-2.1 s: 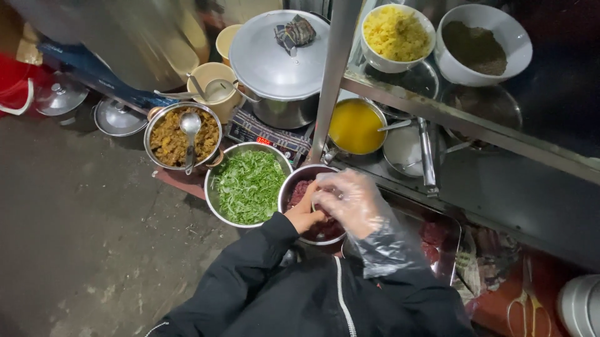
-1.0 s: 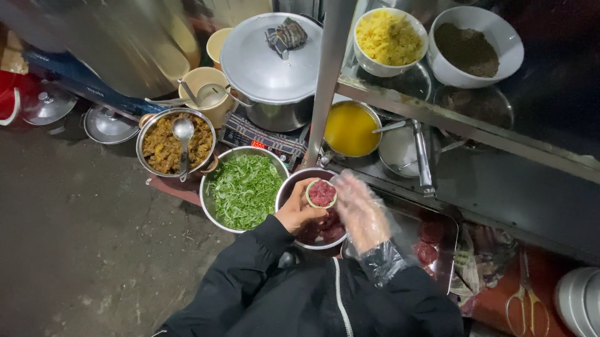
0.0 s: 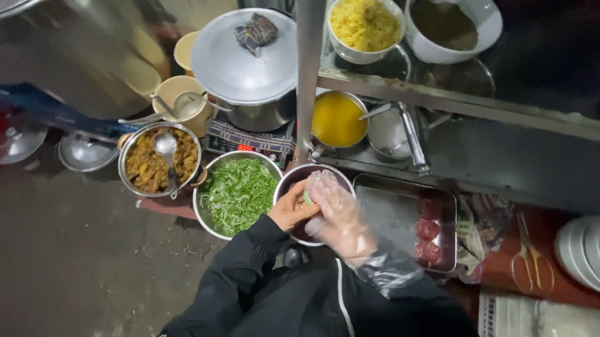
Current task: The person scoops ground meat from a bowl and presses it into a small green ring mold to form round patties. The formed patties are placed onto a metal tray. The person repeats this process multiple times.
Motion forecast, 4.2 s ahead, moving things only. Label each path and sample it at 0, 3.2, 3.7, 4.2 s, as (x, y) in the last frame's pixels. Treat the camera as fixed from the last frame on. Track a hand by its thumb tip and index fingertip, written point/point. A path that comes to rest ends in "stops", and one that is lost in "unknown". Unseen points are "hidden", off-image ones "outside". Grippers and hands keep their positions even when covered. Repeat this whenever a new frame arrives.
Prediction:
right hand: (306, 224)/(311, 189) outside unknown

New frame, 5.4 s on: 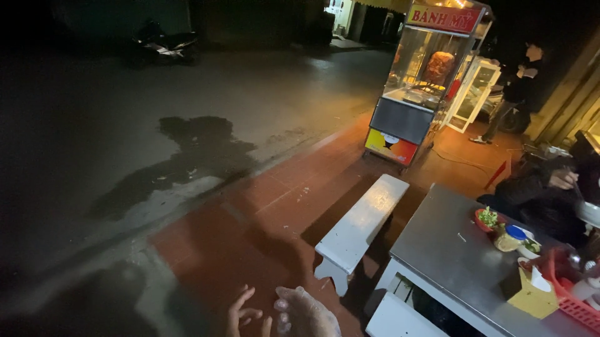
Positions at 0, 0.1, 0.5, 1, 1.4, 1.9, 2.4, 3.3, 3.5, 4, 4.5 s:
left hand: (270, 317)/(253, 291) (269, 313)/(253, 288) (269, 313)/(253, 288) (271, 311)/(257, 289) (269, 306)/(257, 287) (269, 303)/(257, 283) outside unknown
right hand: (293, 288)/(281, 290) (296, 286)/(280, 290) (297, 285)/(281, 291) (295, 289)/(275, 289) (282, 295)/(272, 290) (278, 290)/(271, 286) outside unknown

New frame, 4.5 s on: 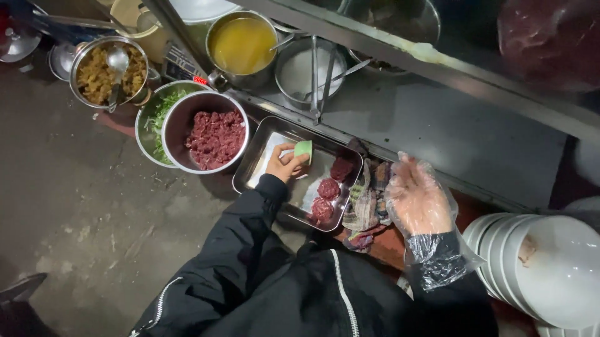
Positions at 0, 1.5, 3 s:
small green ring mold: (303, 152) (234, 185) (148, 144)
left hand: (308, 157)/(295, 148) (237, 189)/(230, 174) (148, 144)/(153, 140)
right hand: (420, 165)/(408, 156) (339, 149)/(332, 144) (190, 123)/(191, 115)

